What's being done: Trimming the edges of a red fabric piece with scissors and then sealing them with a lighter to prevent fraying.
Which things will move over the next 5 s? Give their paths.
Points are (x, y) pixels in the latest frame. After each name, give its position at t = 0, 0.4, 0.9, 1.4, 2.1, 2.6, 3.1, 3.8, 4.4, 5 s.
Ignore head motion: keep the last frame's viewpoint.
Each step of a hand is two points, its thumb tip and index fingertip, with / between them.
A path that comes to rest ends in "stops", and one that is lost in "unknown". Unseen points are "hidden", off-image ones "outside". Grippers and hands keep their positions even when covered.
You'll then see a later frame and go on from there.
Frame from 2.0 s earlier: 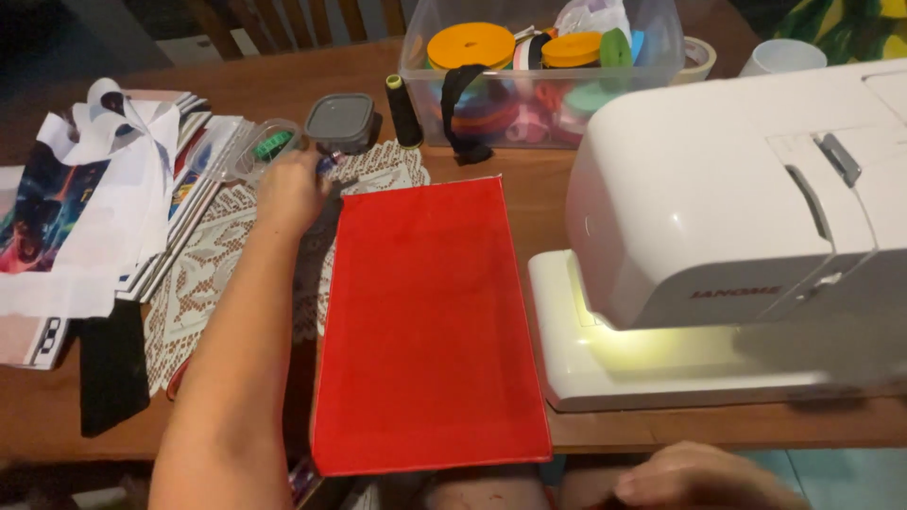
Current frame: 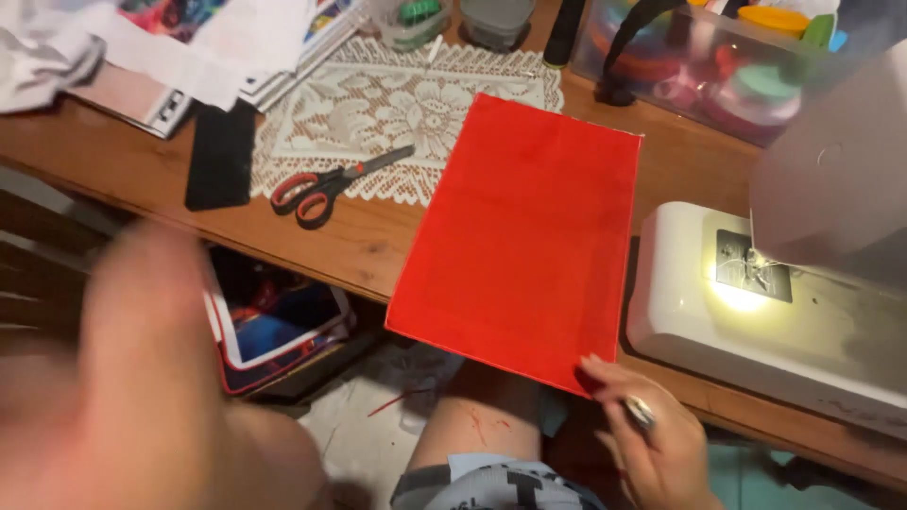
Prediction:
blue lighter: (639, 414) (621, 452) (621, 457) (602, 445) (539, 435) (475, 396) (415, 353) (400, 349) (406, 353) (415, 355)
black smartphone: (221, 153) (221, 134) (207, 160) (208, 169) stops
right hand: (607, 400)/(593, 397) (592, 449)/(586, 448) (594, 457)/(585, 454) (587, 429)/(580, 412) (529, 447)/(521, 414) (466, 403)/(448, 392) (410, 354)/(397, 360) (404, 318)/(384, 354) (412, 321)/(390, 355) (419, 325)/(402, 363)

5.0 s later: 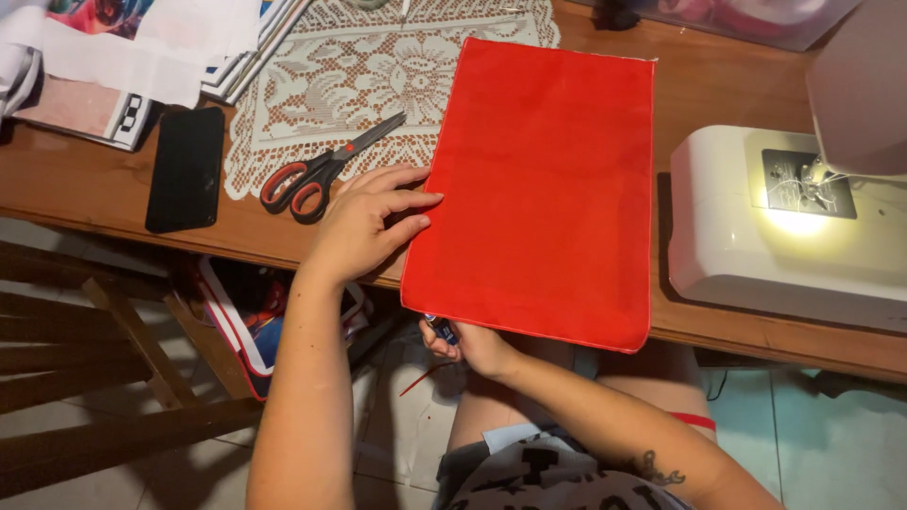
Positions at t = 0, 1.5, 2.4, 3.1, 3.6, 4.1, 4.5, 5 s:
blue lighter: (442, 329) (472, 335) (488, 339) (503, 342) (513, 345) (525, 346) (534, 346) (549, 350)
right hand: (441, 297)/(430, 339) (470, 305)/(455, 344) (486, 311)/(472, 350) (506, 314)/(487, 354) (515, 319)/(496, 355) (528, 323)/(508, 356) (538, 322)/(516, 358) (553, 337)/(544, 366)

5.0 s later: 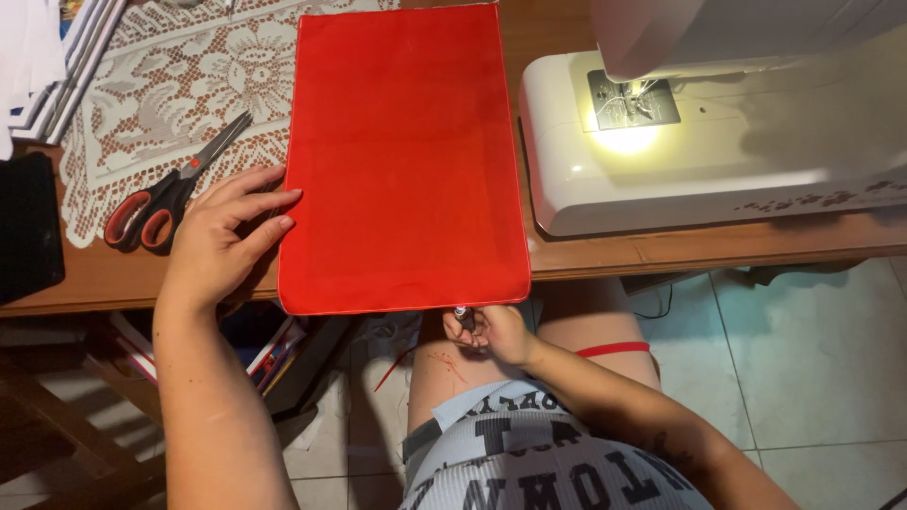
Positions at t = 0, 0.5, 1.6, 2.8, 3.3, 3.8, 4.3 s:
red fabric piece: (402, 157) (402, 157) (402, 157) (402, 157) (395, 150) (348, 185) (361, 206)
blue lighter: (465, 319) (478, 317) (504, 315) (576, 307) (515, 305) (442, 295) (476, 296)
left hand: (286, 218)/(296, 194) (286, 217)/(295, 195) (285, 218)/(294, 193) (327, 356)/(354, 352) (310, 329)/(264, 322) (309, 290)/(302, 252) (316, 271)/(305, 233)
right hand: (466, 305)/(463, 336) (479, 301)/(477, 336) (507, 302)/(500, 334) (585, 294)/(561, 320) (498, 311)/(519, 293) (414, 304)/(444, 261) (452, 312)/(490, 278)

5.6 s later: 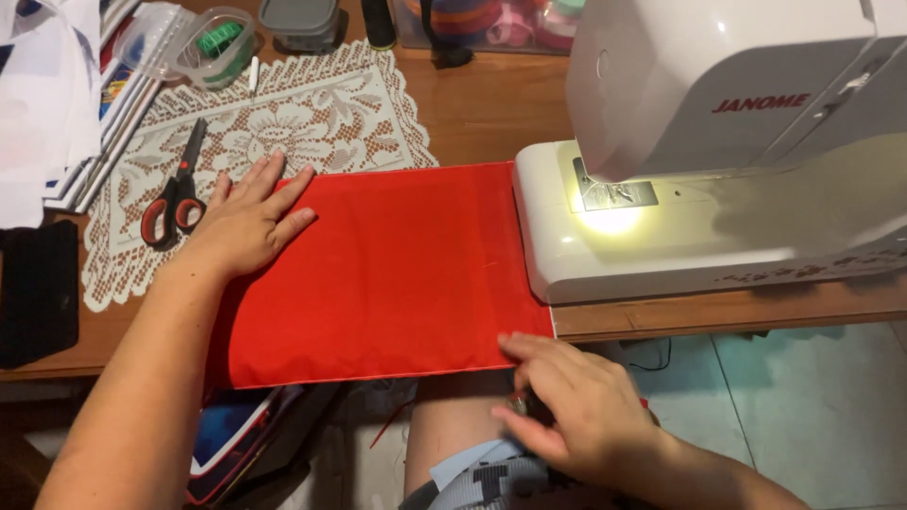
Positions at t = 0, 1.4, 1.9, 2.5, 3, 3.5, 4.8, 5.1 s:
red fabric piece: (385, 273) (372, 287) stops
blue lighter: (527, 405) (258, 415) (258, 406) (259, 399) (267, 399) (274, 398) (308, 396) (317, 395)
left hand: (310, 212)/(310, 168) (242, 253)/(242, 212) (238, 253)/(242, 213) (237, 251)/(241, 213) (233, 250)/(237, 208) stops
right hand: (495, 418)/(524, 395) (230, 398)/(253, 430) (233, 386)/(256, 418) (241, 372)/(251, 412) (248, 379)/(259, 413) (255, 379)/(269, 414) (292, 373)/(304, 411) (302, 372)/(314, 410)

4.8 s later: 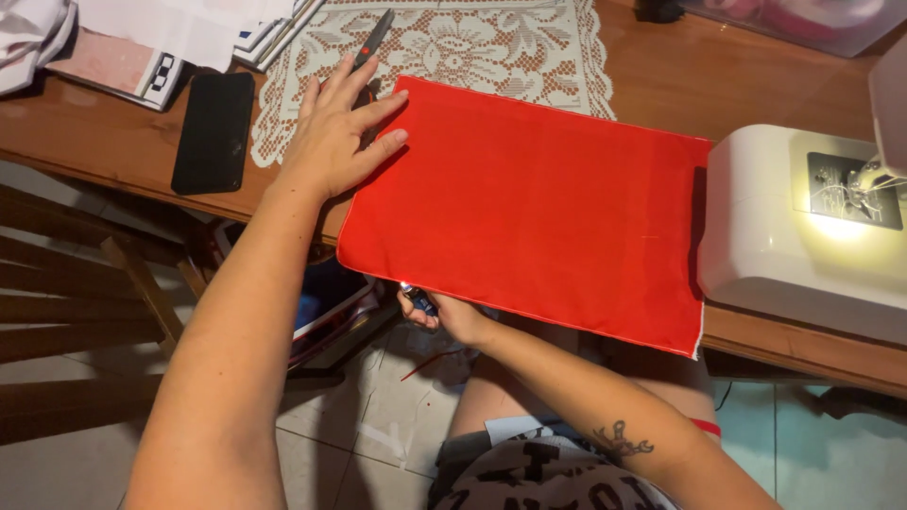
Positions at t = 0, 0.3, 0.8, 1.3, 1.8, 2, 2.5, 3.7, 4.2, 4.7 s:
blue lighter: (419, 300) (427, 302) (441, 305) (452, 307) (463, 310) (466, 310) (479, 315) (507, 322) (516, 326) (527, 330)
right hand: (413, 274)/(410, 312) (421, 276)/(419, 315) (437, 281)/(431, 316) (447, 284)/(444, 320) (461, 286)/(454, 323) (465, 287)/(457, 324) (477, 292)/(469, 327) (509, 299)/(495, 336) (520, 306)/(504, 340) (532, 311)/(513, 343)

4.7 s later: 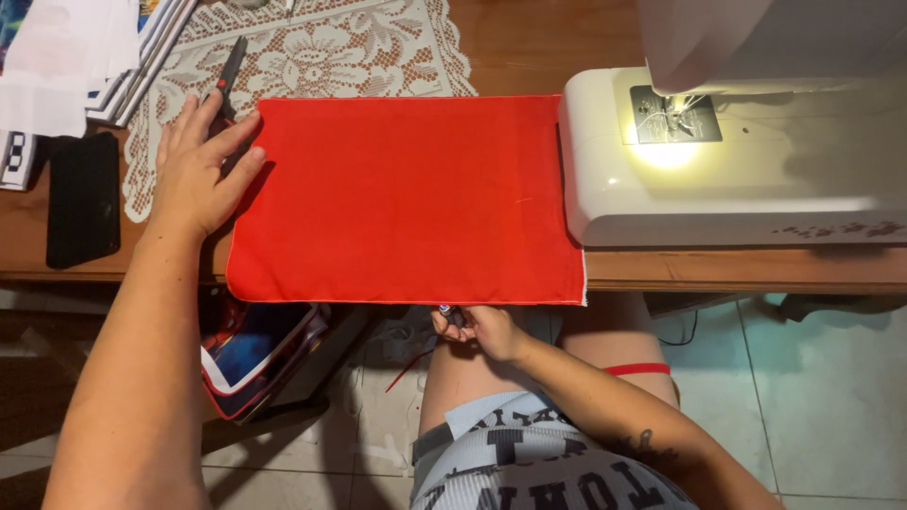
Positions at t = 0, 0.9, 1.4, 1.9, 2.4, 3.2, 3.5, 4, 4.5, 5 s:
blue lighter: (453, 316) (472, 315) (484, 314) (499, 315) (512, 313) (532, 311) (541, 311) (560, 312) (585, 304) (598, 318)
left hand: (260, 150)/(259, 117) (258, 150)/(256, 117) (258, 150)/(255, 117) (256, 149)/(254, 117) (256, 148)/(253, 117) (255, 148)/(251, 116) (255, 148)/(252, 116) (254, 148)/(250, 115) (248, 144)/(231, 97) (379, 194)/(400, 155)
right hand: (453, 296)/(444, 331) (474, 299)/(464, 330) (488, 299)/(476, 331) (501, 297)/(493, 331) (517, 301)/(507, 331) (539, 307)/(524, 327) (550, 301)/(530, 326) (569, 300)/(549, 326) (595, 289)/(575, 317) (615, 302)/(585, 328)

